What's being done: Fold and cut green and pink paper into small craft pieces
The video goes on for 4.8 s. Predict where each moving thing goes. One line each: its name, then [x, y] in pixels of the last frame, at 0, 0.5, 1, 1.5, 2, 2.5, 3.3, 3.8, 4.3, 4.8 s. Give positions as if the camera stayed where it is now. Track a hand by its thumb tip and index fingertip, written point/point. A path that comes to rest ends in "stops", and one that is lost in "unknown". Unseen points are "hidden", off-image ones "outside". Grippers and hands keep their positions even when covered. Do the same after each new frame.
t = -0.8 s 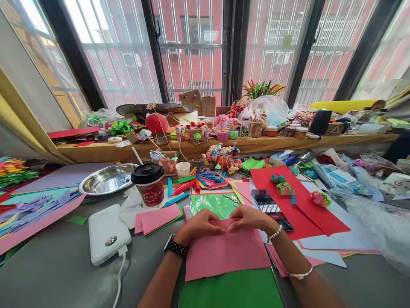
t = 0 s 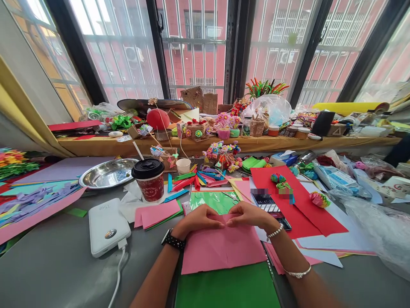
pink paper sheet: [224, 245] [225, 244] [224, 245] [225, 240] [217, 213] [208, 204] [210, 219] stops
small patterned clear ruler: hidden hidden hidden hidden [198, 246] [196, 239] [215, 220] [218, 217] [217, 219] [215, 221]
left hand: [224, 226]/[209, 226] [225, 227]/[213, 230] [225, 225]/[209, 226] [219, 224]/[213, 226] [198, 200]/[196, 202] [186, 198]/[186, 187] [186, 206]/[190, 194] [186, 206]/[191, 193] [189, 204]/[192, 193] [191, 204]/[188, 209]
right hand: [227, 225]/[236, 225] [228, 224]/[240, 223] [228, 224]/[239, 224] [229, 222]/[243, 220] [240, 195]/[243, 199] [201, 260]/[194, 238] [225, 241]/[220, 230] [216, 229]/[213, 210] [218, 224]/[210, 213] [217, 224]/[209, 213]

